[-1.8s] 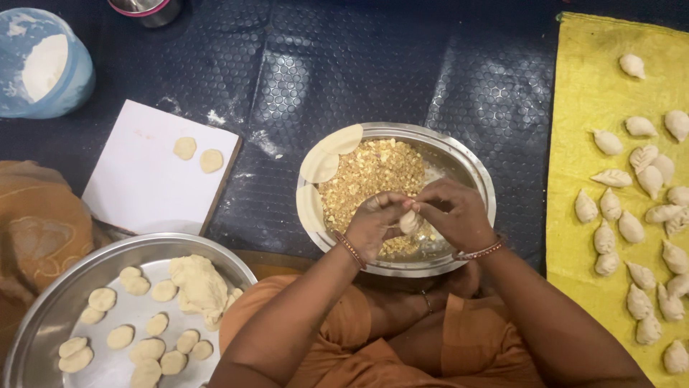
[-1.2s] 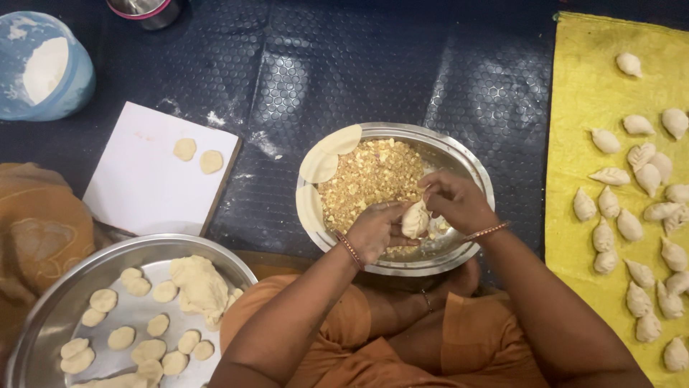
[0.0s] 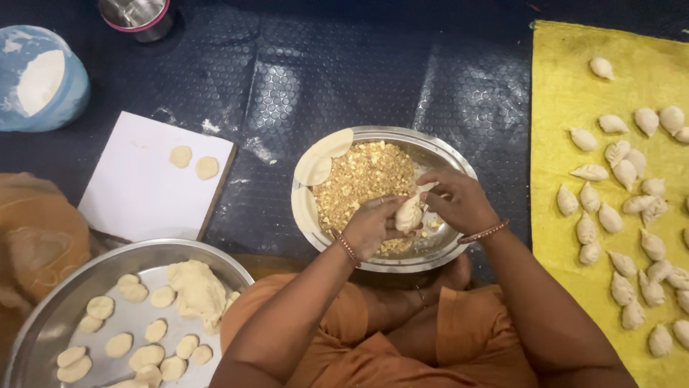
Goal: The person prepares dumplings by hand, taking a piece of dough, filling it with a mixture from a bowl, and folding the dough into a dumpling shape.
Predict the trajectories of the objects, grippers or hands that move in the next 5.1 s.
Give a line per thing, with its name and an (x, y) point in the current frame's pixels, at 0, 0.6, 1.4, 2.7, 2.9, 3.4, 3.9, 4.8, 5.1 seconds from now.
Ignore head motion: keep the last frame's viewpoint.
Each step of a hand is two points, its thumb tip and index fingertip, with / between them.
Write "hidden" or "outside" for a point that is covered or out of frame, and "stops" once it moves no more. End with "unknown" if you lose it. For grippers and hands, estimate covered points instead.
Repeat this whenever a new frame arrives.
folded dumpling: (409, 213) (403, 196) (403, 200) (399, 202) (398, 204) (396, 201) (396, 201) (398, 199) (402, 200)
left hand: (399, 200)/(411, 203) (392, 192)/(397, 184) (395, 196)/(397, 187) (374, 185)/(406, 181) (369, 182)/(404, 181) (369, 183)/(402, 180) (375, 187)/(402, 182) (397, 200)/(406, 185) (399, 202)/(408, 185)
right hand: (424, 197)/(422, 183) (407, 208)/(409, 200) (409, 206)/(408, 201) (395, 220)/(401, 179) (392, 218)/(396, 180) (397, 215)/(403, 195) (399, 214)/(403, 197) (406, 203)/(408, 198) (406, 201)/(409, 196)

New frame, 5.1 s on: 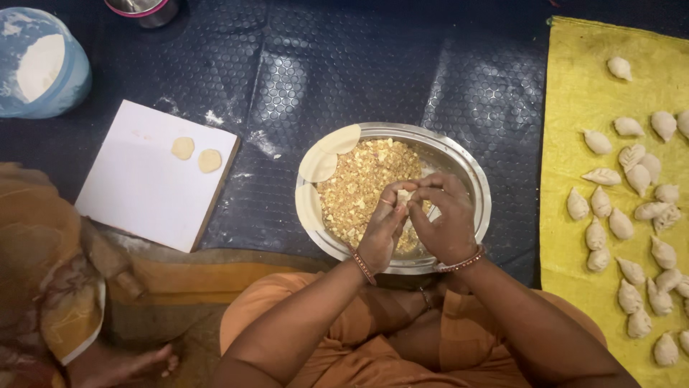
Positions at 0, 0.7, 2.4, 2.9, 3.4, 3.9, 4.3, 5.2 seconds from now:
folded dumpling: (405, 198) (401, 203) outside stops
metal spoon: hidden (432, 204) (432, 204) (432, 204) (432, 204) (426, 212) (422, 218) hidden
left hand: (405, 203)/(414, 186) (397, 196)/(407, 189) (422, 291)/(420, 286) (411, 312)/(420, 294) (412, 298)/(405, 285) (453, 354)/(448, 336) (316, 179)/(299, 159) (306, 187)/(303, 187)
right hand: (412, 202)/(415, 197) (456, 180)/(451, 173) (649, 260)/(647, 253) (598, 248)/(596, 243) (451, 218)/(452, 198) (411, 205)/(409, 193) (438, 200)/(433, 195) (466, 195)/(459, 176)

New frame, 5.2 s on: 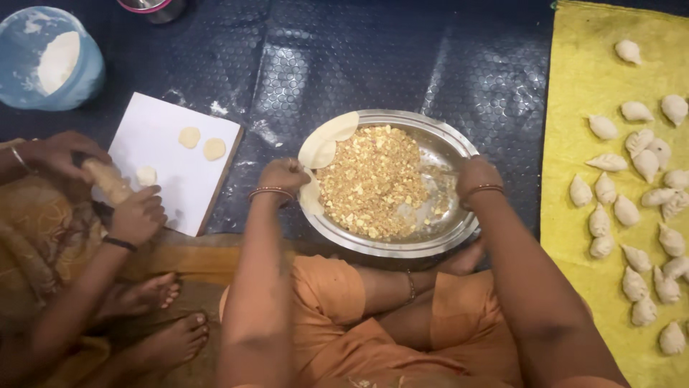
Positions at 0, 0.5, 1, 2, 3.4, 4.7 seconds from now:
round dough wrapper: (309, 194) (306, 132) (350, 131) hidden hidden (381, 152)
metal spoon: hidden hidden (407, 228) hidden (442, 230) (442, 230)
left hand: (306, 177)/(304, 178) (279, 134)/(292, 126) (323, 131)/(328, 122) (419, 232)/(425, 231) (439, 270)/(444, 256) (357, 161)/(373, 147)
right hand: (467, 185)/(461, 166) (434, 218)/(428, 210) (426, 223)/(420, 220) (431, 218)/(427, 208) (458, 201)/(456, 183) (412, 253)/(409, 249)

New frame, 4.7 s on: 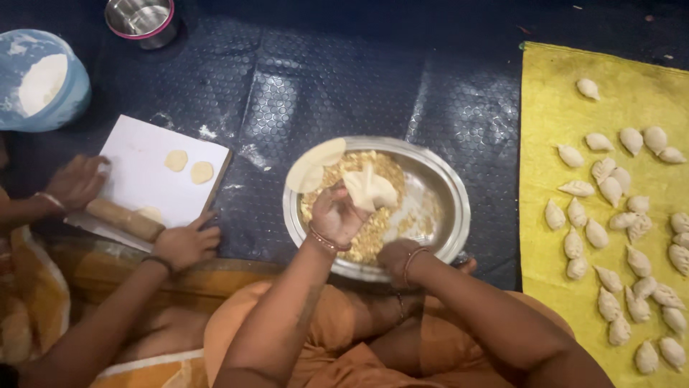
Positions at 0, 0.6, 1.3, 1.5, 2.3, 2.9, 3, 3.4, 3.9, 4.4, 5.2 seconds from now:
round dough wrapper: (369, 189) (399, 201) (528, 186) (533, 195) (499, 167) (486, 175) (472, 177) (353, 173) (334, 172) (328, 169) (343, 185)
metal spoon: (427, 258) (427, 258) (427, 258) (427, 258) (427, 258) (427, 258) (427, 258) (406, 260) (382, 262) (389, 237) (387, 202)
left hand: (343, 190)/(359, 176) (396, 198)/(402, 196) (478, 155)/(481, 149) (481, 134)/(518, 154) (501, 156)/(505, 161) (487, 164)/(497, 169) (468, 163)/(477, 167) (337, 164)/(351, 154) (307, 154)/(328, 149) (310, 151)/(326, 147) (328, 166)/(341, 164)
right hand: (397, 278)/(394, 272) (413, 200)/(410, 196) (533, 169)/(531, 166) (542, 176)/(535, 172) (545, 179)/(546, 182) (513, 175)/(501, 176) (523, 173)/(516, 172) (437, 200)/(436, 205) (403, 274)/(400, 266) (420, 241)/(418, 241) (415, 210)/(409, 209)

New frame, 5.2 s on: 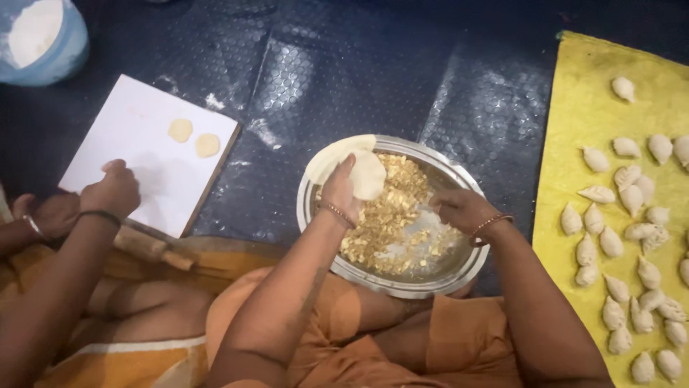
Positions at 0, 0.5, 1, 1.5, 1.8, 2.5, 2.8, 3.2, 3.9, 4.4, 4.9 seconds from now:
round dough wrapper: (365, 176) (380, 184) (351, 161) (352, 162) (357, 171) (377, 178) (377, 179) (372, 178) (376, 183) (375, 183) (391, 190)
metal spoon: (418, 203) (403, 169) (380, 229) (379, 244) (403, 204) (415, 174) (400, 188) (433, 205) (431, 176) (445, 197) hidden
left hand: (352, 156)/(364, 153) (360, 166)/(379, 162) (326, 142)/(345, 140) (330, 141)/(351, 141) (337, 149)/(359, 148) (357, 159)/(377, 156) (357, 160)/(378, 158) (352, 161)/(372, 159) (359, 164)/(377, 162) (358, 163)/(376, 162) (368, 167)/(391, 168)
right hand: (437, 209)/(431, 206) (440, 181)/(429, 176) (414, 232)/(401, 229) (393, 241)/(383, 240) (432, 214)/(418, 206) (434, 189)/(428, 180) (423, 199)/(419, 193) (458, 211)/(455, 210) (450, 188)/(446, 181) (465, 198)/(464, 197) (408, 214)/(415, 181)

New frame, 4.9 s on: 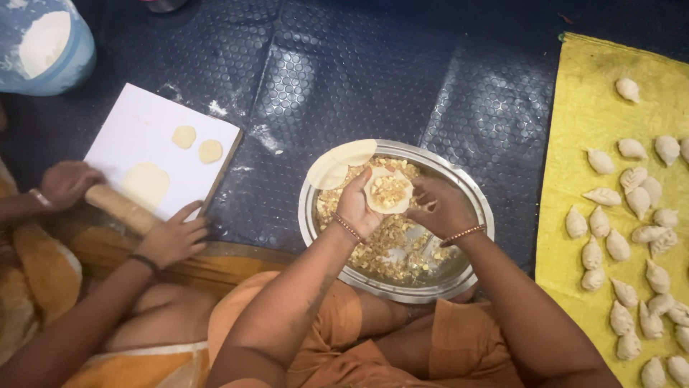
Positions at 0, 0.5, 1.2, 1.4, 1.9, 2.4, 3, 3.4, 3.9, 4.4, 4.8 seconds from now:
round dough wrapper: (389, 191) (389, 192) (391, 188) (390, 188) (396, 190) (388, 196) (389, 200) (393, 205) (400, 204) stops
left hand: (366, 168)/(389, 168) (375, 173)/(397, 170) (375, 174)/(394, 170) (375, 174)/(395, 170) (385, 178)/(402, 175) (401, 194)/(392, 185) (402, 195)/(398, 189) (401, 198)/(399, 186) (404, 203)/(407, 189) (408, 206)/(408, 188) (402, 197)/(406, 190)
right hand: (406, 214)/(412, 181) (413, 196)/(412, 182) (415, 204)/(412, 185) (414, 206)/(410, 186) (420, 195)/(419, 188) (412, 207)/(411, 200) (412, 211)/(410, 203) (415, 205)/(413, 198) (421, 201)/(421, 195) (422, 207)/(420, 198) (419, 208)/(418, 198)

